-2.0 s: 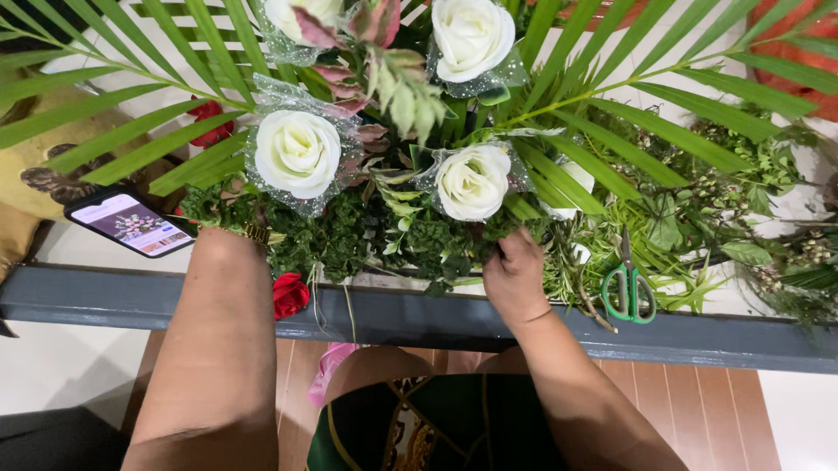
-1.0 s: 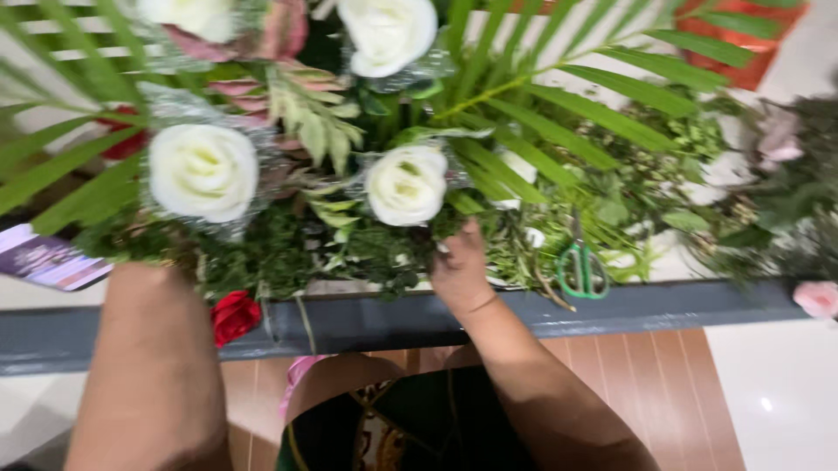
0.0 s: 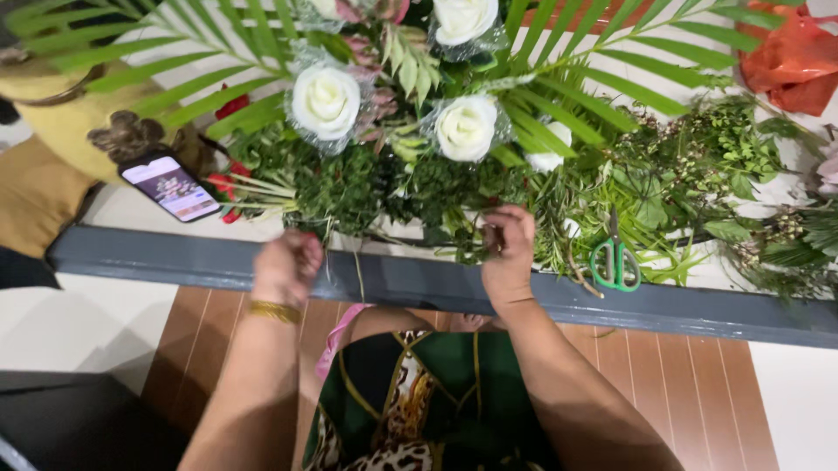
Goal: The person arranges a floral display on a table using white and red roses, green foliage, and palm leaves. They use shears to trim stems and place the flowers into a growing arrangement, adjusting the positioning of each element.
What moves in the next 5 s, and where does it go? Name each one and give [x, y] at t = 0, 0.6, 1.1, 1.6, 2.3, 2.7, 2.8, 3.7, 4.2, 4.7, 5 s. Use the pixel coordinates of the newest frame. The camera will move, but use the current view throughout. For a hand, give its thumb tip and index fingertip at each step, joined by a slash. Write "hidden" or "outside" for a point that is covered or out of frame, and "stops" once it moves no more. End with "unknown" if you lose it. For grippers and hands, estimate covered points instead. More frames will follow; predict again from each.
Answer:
rose and palm leaf arrangement: [403, 105] [403, 105] [403, 105] [403, 105] [403, 105] [400, 104] [406, 105] [442, 89] [479, 80] [465, 81] [456, 85]
small green sprig with white blossoms: [465, 239] [460, 243] [460, 237] [469, 253] [493, 212] [484, 229] [460, 258] [440, 171] [438, 150] [453, 146] [463, 140]
left hand: [298, 231]/[305, 229] [442, 249]/[440, 230] [444, 241]/[443, 222] [467, 233]/[464, 230] [290, 209]/[300, 201] [299, 157]/[301, 148] [307, 145]/[315, 140] [367, 113]/[384, 108] [369, 118]/[388, 120] [368, 107]/[382, 101] [366, 105]/[377, 95]
right hand: [488, 235]/[487, 221] [478, 247]/[480, 241] [476, 244]/[475, 236] [474, 246]/[471, 234] [480, 205]/[481, 196] [466, 226]/[466, 220] [447, 247]/[446, 238] [403, 184]/[407, 187] [404, 174]/[414, 164] [414, 167]/[425, 166] [420, 161]/[434, 167]

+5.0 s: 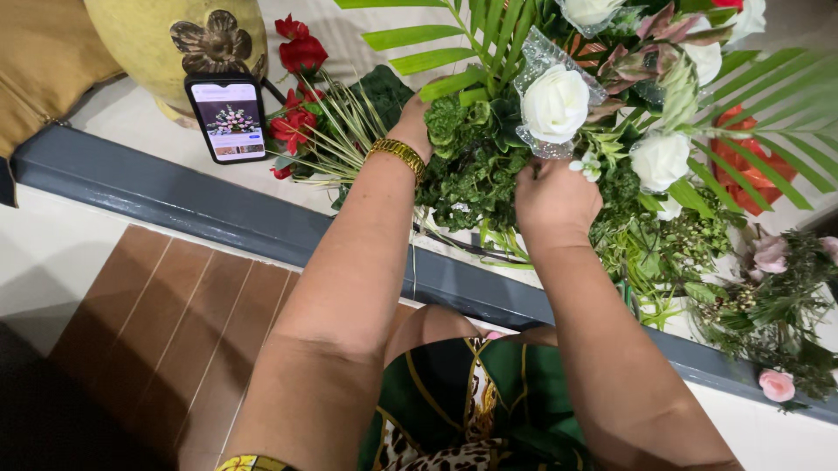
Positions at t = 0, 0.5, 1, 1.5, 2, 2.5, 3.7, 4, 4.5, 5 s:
rose and palm leaf arrangement: [593, 105] [585, 111] [626, 100] stops
small green sprig with white blossoms: [589, 161] [590, 171] [605, 185] stops
left hand: [443, 86]/[453, 78] [433, 108]/[441, 97] [366, 225]/[377, 223] [506, 303]/[503, 287] [482, 254]/[466, 242] [406, 254]/[393, 257] [497, 170]/[489, 149] [504, 160]/[508, 137] [502, 285]/[503, 280] [485, 281]/[483, 276]
right hand: [528, 168]/[536, 177] [522, 170]/[540, 170] [561, 301]/[561, 290] [544, 316]/[546, 291] [541, 273]/[542, 256] [538, 284]/[536, 272] [546, 291]/[538, 280] stops

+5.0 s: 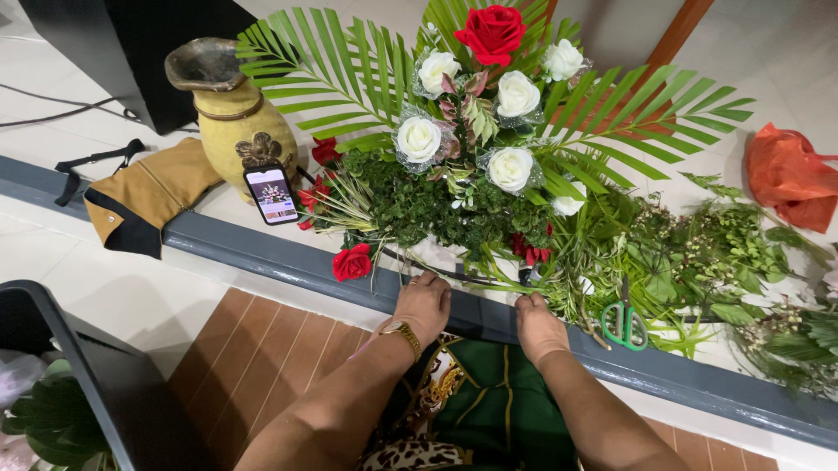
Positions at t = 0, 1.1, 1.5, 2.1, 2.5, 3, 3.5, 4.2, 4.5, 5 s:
white rose with mesh collar: [419, 139] [428, 139] [416, 137] [414, 131] [416, 136] [415, 136] [413, 138] [408, 100] [331, 81] [360, 179]
left hand: [446, 295]/[447, 292] [424, 154]/[413, 143] [409, 152]/[402, 145] [412, 145]/[400, 146] [413, 154]/[404, 155] [412, 155]/[403, 153] [409, 156]/[403, 149] [405, 129]/[397, 116] [357, 109]/[346, 92] [388, 204]/[385, 181]
right hand: [520, 311]/[518, 306] [521, 316]/[516, 308] [520, 315]/[516, 307] [485, 273]/[487, 256] [490, 237]/[496, 225] [489, 228]/[493, 224] [492, 253]/[497, 246] [491, 240]/[492, 234] [494, 229]/[493, 228] [478, 258]/[476, 239]

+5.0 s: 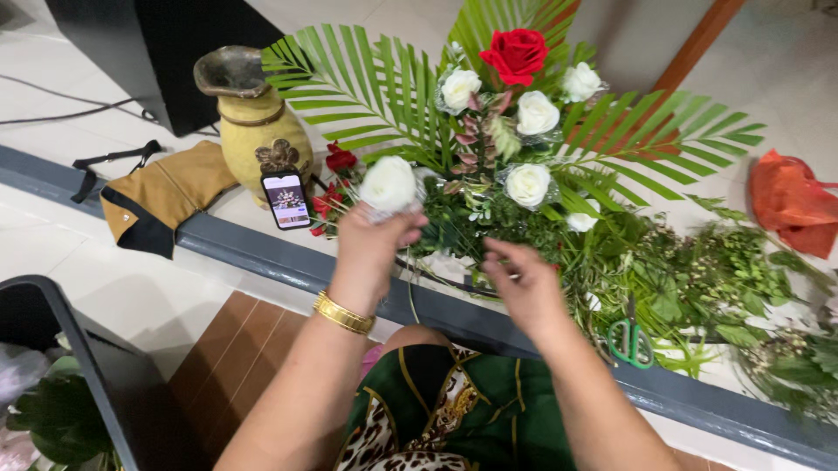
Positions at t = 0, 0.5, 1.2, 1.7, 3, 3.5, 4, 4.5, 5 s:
white rose with mesh collar: [389, 186] [413, 218] [369, 239] [255, 206] [363, 131] [360, 157] [344, 160] [364, 137] [363, 138]
left hand: [410, 211]/[407, 189] [447, 272]/[447, 257] [435, 277]/[429, 271] [338, 203]/[334, 202] [396, 182]/[395, 164] [403, 192]/[401, 171] [387, 187]/[380, 166] [389, 183]/[383, 139] [387, 160]/[392, 157]
right hand: [491, 266]/[490, 248] [488, 275]/[481, 265] [452, 284]/[447, 277] [548, 264]/[544, 258] [559, 254]/[564, 254] [561, 257]/[564, 257] [561, 261]/[560, 248] [541, 212]/[540, 195] [537, 200]/[535, 186]

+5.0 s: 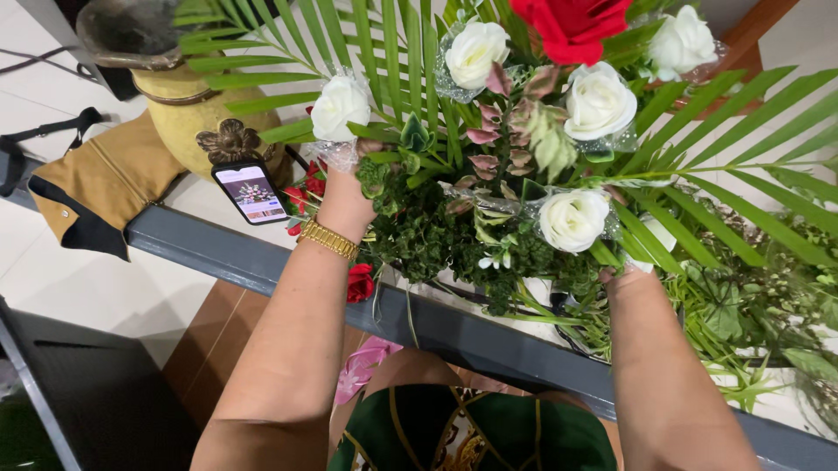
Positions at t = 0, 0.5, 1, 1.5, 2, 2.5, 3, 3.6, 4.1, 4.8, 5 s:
white rose with mesh collar: [340, 109] [371, 145] [353, 149] [358, 138] [376, 132] [392, 153] [419, 171] [403, 146] [367, 148] [377, 139] [381, 144]
left hand: [376, 142]/[382, 137] [403, 162]/[409, 153] [374, 191]/[373, 161] [347, 225]/[336, 207] [333, 159]/[354, 146] [370, 160]/[388, 150] [410, 187]/[400, 162] [360, 161]/[384, 143] [341, 207]/[323, 179] [394, 170]/[395, 160] [398, 172]/[401, 154]
right hand: [582, 188]/[580, 167] [580, 184]/[578, 168] [603, 234]/[603, 221] [603, 281]/[602, 279] [557, 275]/[555, 263] [459, 219]/[448, 208] [453, 181]/[436, 133] [427, 193]/[436, 132] [472, 242]/[451, 198] [454, 248]/[444, 216] [440, 228]/[437, 198]

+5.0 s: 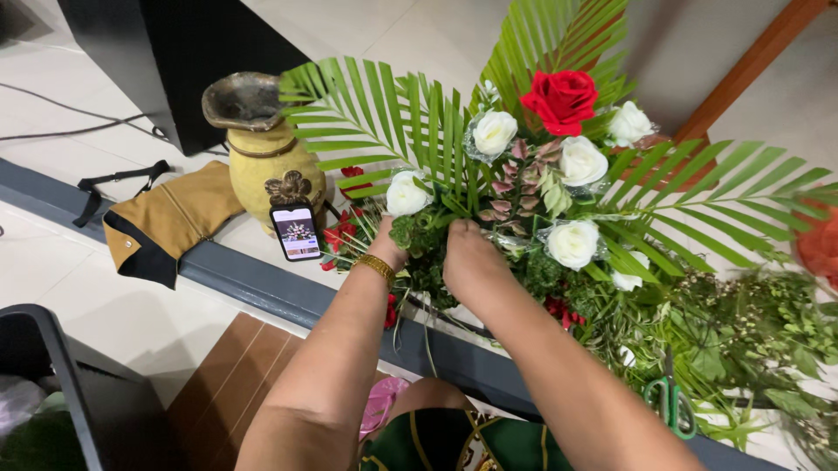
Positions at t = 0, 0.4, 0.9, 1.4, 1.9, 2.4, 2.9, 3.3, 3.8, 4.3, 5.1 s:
white rose with mesh collar: [409, 194] [411, 193] [410, 195] [404, 180] [373, 134] [398, 136] [446, 151] [426, 162] [428, 188] [433, 195] [436, 194]
left hand: [421, 216]/[423, 203] [426, 209]/[430, 196] [434, 212]/[430, 192] [430, 205]/[415, 169] [420, 171]/[403, 144] [433, 184]/[428, 162] [454, 181]/[451, 170] [438, 195]/[438, 182] [429, 215]/[430, 210] [438, 231]/[426, 215] [490, 275]/[511, 237]
right hand: [460, 254]/[457, 232] [464, 242]/[462, 219] [467, 243]/[464, 217] [471, 244]/[465, 222] [459, 236]/[460, 203] [463, 218]/[462, 208] [472, 228]/[469, 216] [471, 227]/[470, 221] [468, 228]/[467, 222] [456, 242]/[461, 222] [581, 255]/[593, 231]

